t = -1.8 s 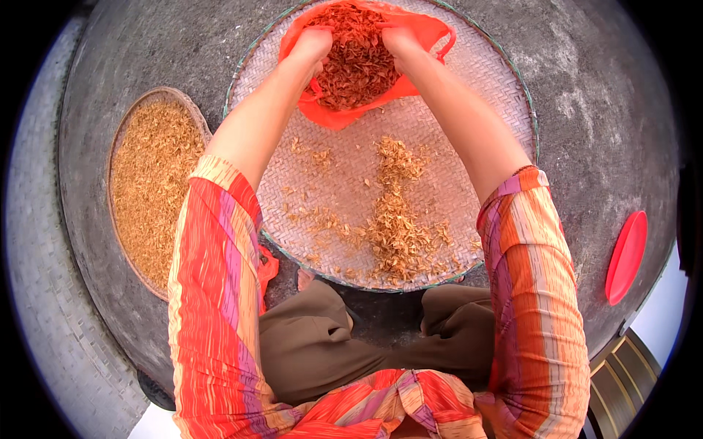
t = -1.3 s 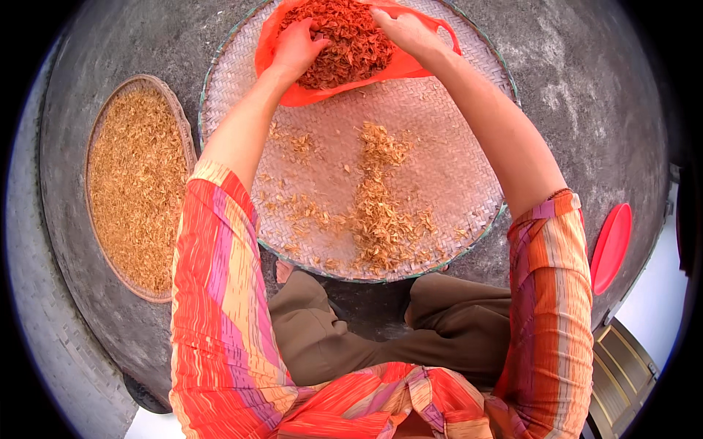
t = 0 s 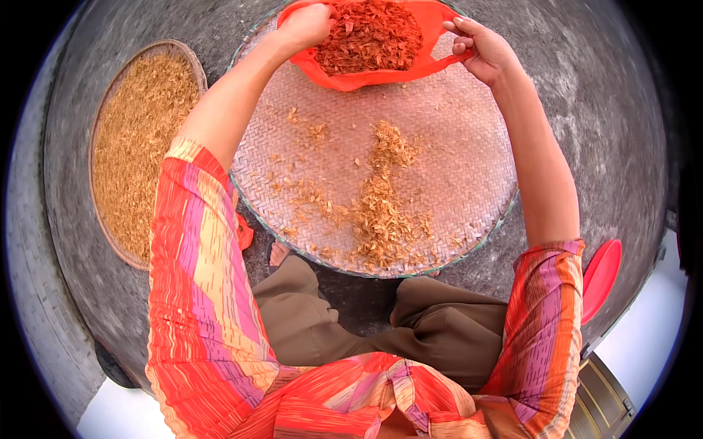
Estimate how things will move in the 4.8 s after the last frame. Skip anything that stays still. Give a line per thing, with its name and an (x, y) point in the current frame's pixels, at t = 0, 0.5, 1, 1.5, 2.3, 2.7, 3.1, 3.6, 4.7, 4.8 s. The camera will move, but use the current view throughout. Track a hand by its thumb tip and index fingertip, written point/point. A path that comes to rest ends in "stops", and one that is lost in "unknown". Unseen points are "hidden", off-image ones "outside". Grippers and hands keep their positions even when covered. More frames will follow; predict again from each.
red plastic bag of dried husks: (368, 42) (368, 21) (460, 27) (460, 59) hidden hidden hidden hidden hidden hidden
small pile of dried golden husks: (381, 203) (381, 203) (381, 203) (381, 203) (380, 195) (384, 179) (385, 180) (391, 181) (400, 171) (399, 175)
left hand: (328, 18)/(326, 16) (276, 13)/(275, 9) outside (241, 98)/(227, 83) (354, 264)/(374, 266) (373, 244)/(386, 242) (371, 267)/(390, 269) (393, 250)/(407, 249) (410, 229)/(424, 227) (421, 255)/(436, 253)
right hand: (454, 16)/(443, 15) outside unknown

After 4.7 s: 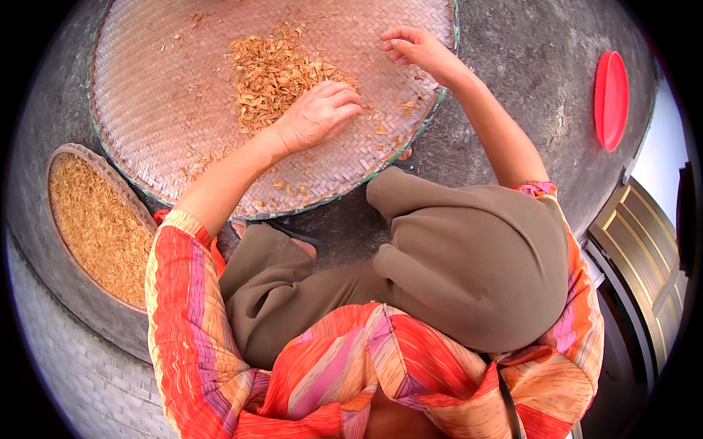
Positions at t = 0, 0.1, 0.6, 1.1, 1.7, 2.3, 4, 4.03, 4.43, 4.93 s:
small pile of dried golden husks: (280, 77) (283, 82) (282, 85) (282, 84) (274, 84) (278, 74) (307, 84) (308, 81) (301, 94) (313, 74)
left hand: (348, 123)/(361, 112) (378, 144)/(395, 133) (384, 144)/(390, 137) (379, 150)/(387, 141) (412, 113)/(425, 99) (386, 87)/(396, 74) (299, 76)/(284, 44) (304, 79)/(290, 46) (246, 104)/(228, 91) (295, 68)/(290, 61)
right hand: (389, 43)/(379, 40) (387, 43)/(376, 40) (388, 44)/(376, 41) (390, 41)/(379, 37) (424, 8)/(411, 1) (425, 15)/(413, 8) (334, 77)/(330, 47) (330, 80)/(326, 50) (298, 55)/(285, 35) (308, 62)/(296, 60)

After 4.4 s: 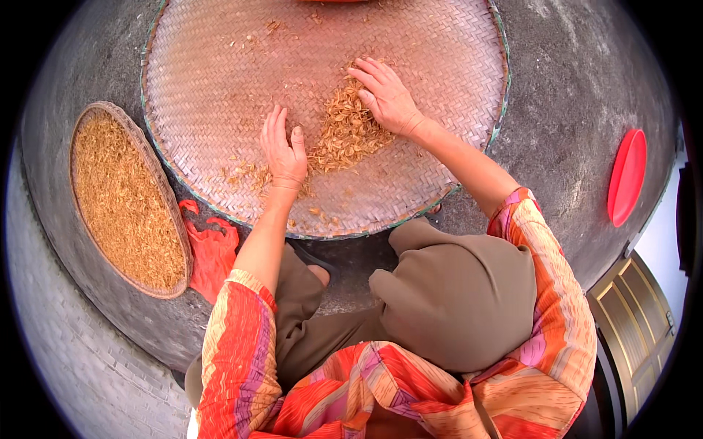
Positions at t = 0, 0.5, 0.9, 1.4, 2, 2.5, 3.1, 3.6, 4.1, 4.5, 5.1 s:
small pile of dried golden husks: (349, 130) (365, 113) (382, 87) outside (347, 124) (347, 124) (347, 124) (347, 124) (347, 124) (338, 114) (334, 115)
left hand: (300, 128)/(284, 109) (355, 108)/(351, 99) (338, 69)/(341, 57) unknown
right hand: (359, 94)/(351, 71) (367, 105)/(356, 98) (372, 56)/(352, 52) unknown

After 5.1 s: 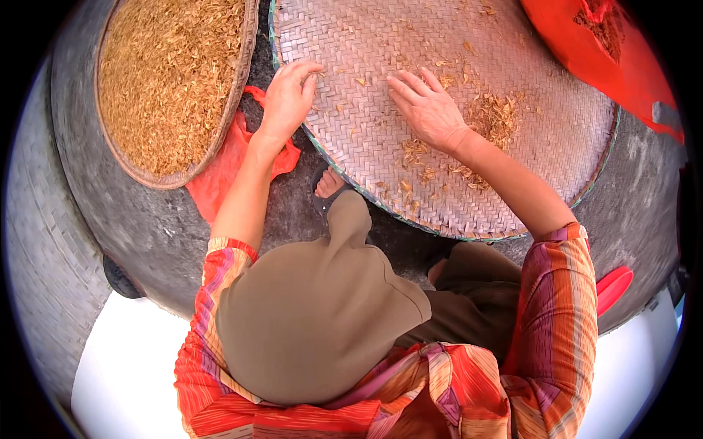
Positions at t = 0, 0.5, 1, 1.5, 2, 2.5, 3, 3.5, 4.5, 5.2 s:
small pile of dried golden husks: (490, 123) (492, 132) (492, 132) (492, 132) (492, 132) (492, 132) (491, 139) (490, 137) (480, 131) (487, 147)
left hand: (313, 77)/(320, 67) (305, 72)/(312, 61) (367, 115)/(354, 80) (319, 69)/(294, 44) (401, 173)/(431, 161) (381, 195)/(399, 208) (440, 179)/(449, 177) (449, 177)/(459, 173) (444, 108)/(448, 72) (491, 72)/(484, 36)
right hand: (400, 114)/(383, 95) (360, 129)/(343, 113) (406, 75)/(395, 61) (355, 123)/(335, 104) (502, 154)/(493, 139) (516, 173)/(511, 163) (525, 170)/(520, 160) (530, 164)/(525, 155) (531, 215)/(527, 205) (528, 198)/(524, 189)

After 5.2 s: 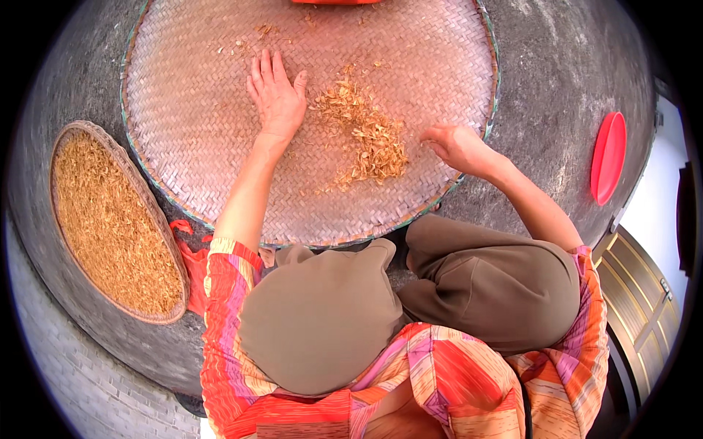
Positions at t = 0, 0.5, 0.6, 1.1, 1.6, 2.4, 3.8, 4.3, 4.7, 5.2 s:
small pile of dried golden husks: (367, 132) (364, 131) (369, 138) (371, 162) (373, 143) (283, 148) (355, 159) stops
left hand: (312, 73)/(284, 51) (406, 171)/(412, 140) (399, 188)/(409, 159) (345, 212)/(350, 165) (393, 204)/(407, 186) (281, 129)/(288, 128) (221, 78)/(209, 66) (315, 37)/(308, 10) (319, 154)/(331, 127) (319, 174)/(310, 140)
right hand: (435, 145)/(427, 139) (437, 145)/(429, 140) (437, 144)/(429, 139) (435, 144)/(427, 138) (438, 146)/(430, 140) (424, 126)/(425, 124) stops

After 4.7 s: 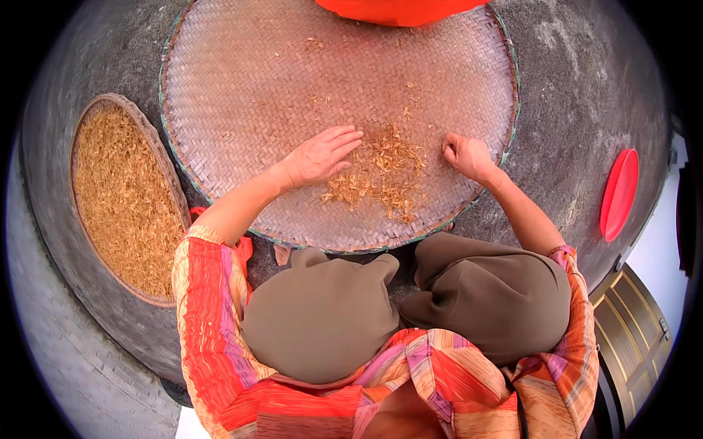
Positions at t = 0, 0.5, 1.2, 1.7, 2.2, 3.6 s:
small pile of dried golden husks: (382, 173) (385, 173) (395, 177) (389, 155) (391, 158) (380, 167)
left hand: (346, 162)/(361, 138) (344, 182)/(340, 148) (380, 186)/(390, 157) (410, 222)/(424, 215) (349, 209)/(355, 203) (259, 89)/(263, 81)
right hand: (449, 147)/(450, 148) (450, 145)/(452, 145) (450, 145)/(452, 144) (450, 153)/(452, 152) (451, 154)/(453, 154) (494, 181)/(494, 175)

